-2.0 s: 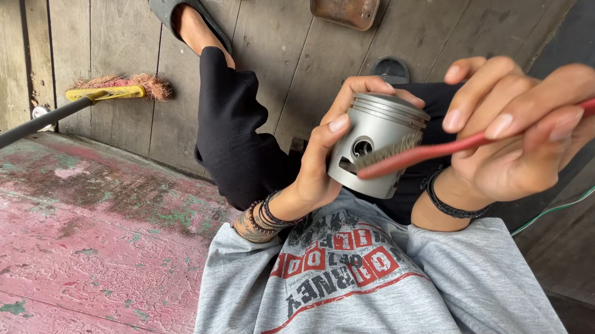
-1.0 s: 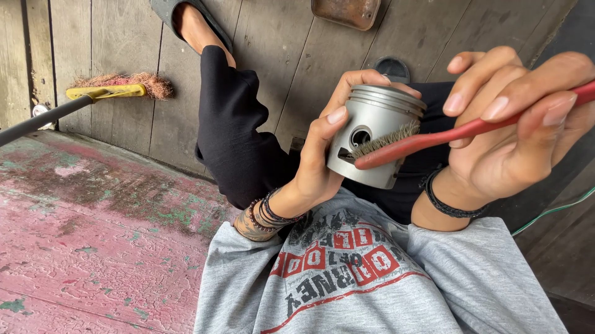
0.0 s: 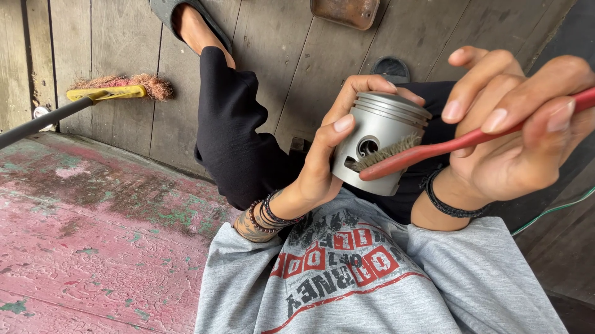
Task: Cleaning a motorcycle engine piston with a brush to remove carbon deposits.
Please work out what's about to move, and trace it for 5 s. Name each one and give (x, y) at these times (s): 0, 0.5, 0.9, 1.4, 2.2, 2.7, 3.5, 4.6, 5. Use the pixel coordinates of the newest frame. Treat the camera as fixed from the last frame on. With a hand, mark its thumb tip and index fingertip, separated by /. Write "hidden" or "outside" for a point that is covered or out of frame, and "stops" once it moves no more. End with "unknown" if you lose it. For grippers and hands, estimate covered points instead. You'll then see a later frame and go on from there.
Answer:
silver engine piston: (381, 143) (377, 141) (377, 142) (381, 141) (341, 133) (337, 129) (335, 135) (341, 134) (343, 134)
red-handled wire brush: (474, 140) (492, 142) (490, 150) (499, 135) (468, 118) (464, 119) (445, 132) (451, 135) (453, 122)
left hand: (349, 120)/(391, 91) (345, 120)/(386, 86) (344, 119)/(386, 87) (353, 122)/(382, 82) (309, 122)/(339, 69) (303, 120)/(340, 61) (291, 112)/(337, 80) (309, 101)/(346, 77) (312, 102)/(348, 81)
right hand: (564, 108)/(509, 118) outside/(540, 116) (585, 109)/(533, 126) outside/(552, 101) (502, 100)/(462, 108) (513, 91)/(472, 96) (455, 123)/(426, 133) (514, 103)/(478, 105) (516, 94)/(480, 96)

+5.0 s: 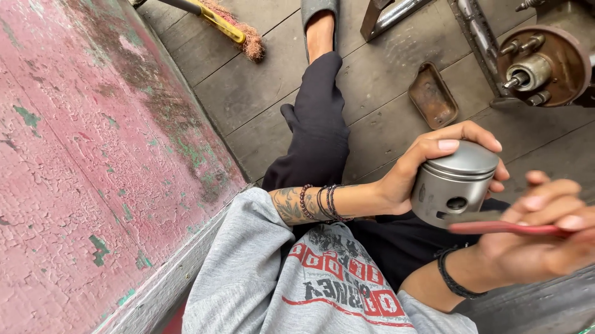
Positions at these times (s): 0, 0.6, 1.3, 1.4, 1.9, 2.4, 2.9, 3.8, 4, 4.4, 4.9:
silver engine piston: (454, 183) (452, 185) (450, 197) (450, 196) (458, 217) (460, 212) (456, 210) (452, 208) (454, 210) (462, 210) (467, 223)
red-handled wire brush: (532, 229) (522, 228) (516, 244) (535, 240) (571, 257) (561, 247) (548, 251) (557, 250) (556, 249) (563, 251) (590, 264)
left hand: (450, 145)/(491, 149) (448, 147)/(491, 154) (446, 159)/(489, 169) (444, 154)/(489, 165) (466, 182)/(496, 197) (468, 178)/(500, 195) (460, 176)/(493, 190) (457, 172)/(493, 190) (460, 175)/(495, 193) (465, 196)/(494, 193) (476, 250)/(514, 197)
right hand: outside/(565, 224) outside/(559, 222) (591, 264)/(546, 242) outside/(572, 238) outside outside/(578, 242) (588, 263)/(544, 246) outside/(582, 245) outside/(572, 244) outside/(571, 245) outside

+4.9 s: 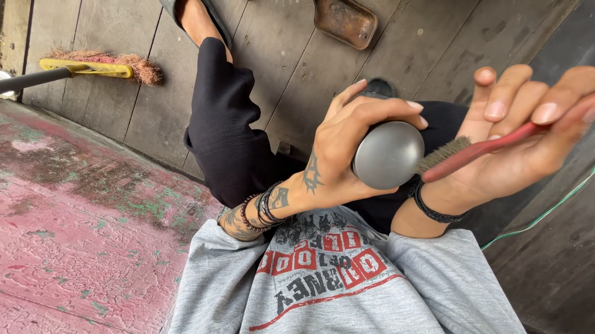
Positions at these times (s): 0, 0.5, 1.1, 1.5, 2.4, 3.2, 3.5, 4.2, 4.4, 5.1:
silver engine piston: (387, 155) (383, 166) (380, 153) (383, 162) (381, 166) (385, 167) (384, 169) (389, 165) (391, 161) (398, 162)
red-handled wire brush: (513, 138) (501, 137) (482, 155) (485, 169) (484, 171) (488, 169) (495, 160) (504, 145) (496, 151) (489, 171)
left hand: (411, 175)/(411, 110) (416, 168)/(404, 124) (413, 164)/(411, 116) (407, 159)/(403, 122) (408, 163)/(403, 135) (415, 169)/(408, 138) (410, 163)/(407, 139) (417, 174)/(405, 131) (419, 169)/(399, 137) (419, 190)/(416, 134)
right hand: outside/(550, 116) (580, 118)/(530, 119) (511, 148)/(472, 151) (528, 169)/(483, 165) (525, 173)/(477, 165) (531, 170)/(489, 162) (557, 152)/(508, 145) (586, 140)/(531, 129) (577, 143)/(523, 135) (568, 168)/(510, 160)

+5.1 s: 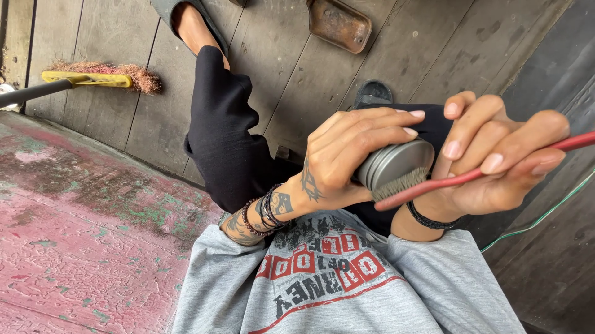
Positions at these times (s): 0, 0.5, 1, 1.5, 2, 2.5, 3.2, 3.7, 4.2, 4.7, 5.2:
silver engine piston: (393, 163) (391, 160) (388, 162) (384, 161) (379, 160) (373, 162) (371, 157) (375, 158) (373, 158) (365, 149) (376, 128)
red-handled wire brush: (483, 171) (477, 171) (475, 167) (480, 161) (499, 155) (490, 165) (487, 169) (495, 151) (500, 144) (478, 146) (482, 143)
left hand: (415, 191)/(411, 135) (416, 175)/(403, 130) (415, 174)/(400, 127) (413, 175)/(396, 122) (410, 176)/(390, 118) (405, 187)/(377, 120) (401, 180)/(374, 114) (404, 170)/(379, 119) (404, 166)/(377, 120) (401, 146)/(381, 105) (404, 183)/(385, 84)
right hand: (560, 166)/(504, 159) (545, 169)/(496, 159) (548, 170)/(499, 155) (564, 160)/(514, 147) (584, 146)/(533, 141) (576, 155)/(525, 149) (570, 155)/(513, 153) (579, 136)/(523, 135) (579, 132)/(534, 126) (540, 138)/(493, 135) (555, 137)/(504, 128)

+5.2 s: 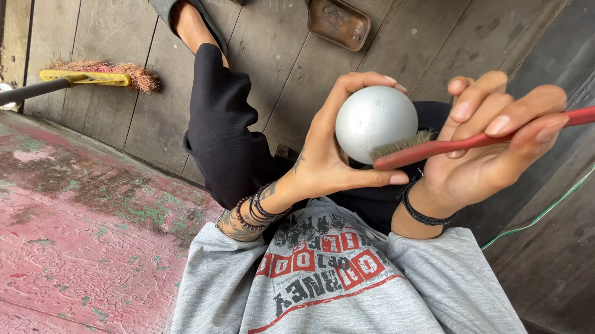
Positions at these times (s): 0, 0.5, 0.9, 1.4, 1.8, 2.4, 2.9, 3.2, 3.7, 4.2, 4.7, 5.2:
silver engine piston: (377, 125) (370, 128) (368, 132) (375, 136) (379, 140) (391, 147) stops
red-handled wire brush: (483, 140) (464, 153) (471, 154) (467, 152) (470, 153) (508, 147) (490, 157) (501, 153) (509, 147) (510, 148) (491, 154) (507, 150)
left hand: (405, 181)/(386, 82) (405, 153)/(367, 82) (397, 143)/(364, 96) (397, 141)/(375, 103) (404, 146)/(380, 110) (412, 148)/(406, 126) (411, 152)/(415, 132) (412, 154)/(419, 136) (415, 153)/(423, 133) (414, 158)/(422, 142) (415, 161)/(415, 133) (413, 156)/(415, 131)
right hand: (557, 134)/(506, 125) (502, 146)/(458, 145) (521, 147)/(474, 147) (513, 146)/(468, 146) (528, 144)/(482, 142) outside/(550, 133) (572, 146)/(520, 139) (587, 139)/(533, 138) outside/(551, 130) outside/(548, 132) (573, 149)/(524, 138) outside/(547, 136)

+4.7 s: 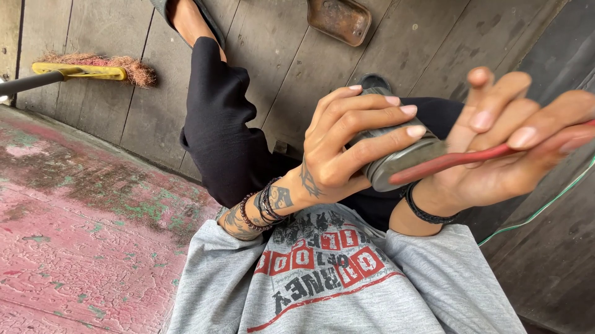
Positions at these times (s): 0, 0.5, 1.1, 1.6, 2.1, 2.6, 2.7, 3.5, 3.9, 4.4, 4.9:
silver engine piston: (393, 148) (395, 147) (392, 143) (390, 144) (386, 141) (386, 142) (385, 139) (380, 137) (375, 138) (376, 137) (382, 141)
red-handled wire brush: (495, 152) (510, 148) (494, 158) (505, 157) (486, 159) (489, 164) (483, 164) (502, 157) (488, 164) (485, 161) (496, 154)
left hand: (416, 159)/(417, 130) (414, 154)/(417, 128) (410, 152)/(410, 122) (410, 153)/(404, 121) (412, 151)/(395, 109) (412, 147)/(392, 109) (409, 144)/(391, 106) (401, 137)/(381, 97) (399, 136)/(373, 95) (398, 134)/(371, 93) (408, 142)/(385, 99)
right hand: (579, 147)/(528, 136) outside/(550, 135) (581, 147)/(529, 140) outside/(543, 143) (573, 149)/(519, 143) (579, 153)/(525, 151) (563, 157)/(510, 152) outside/(542, 144) (575, 157)/(520, 150) (571, 154)/(518, 147) (585, 140)/(532, 136)

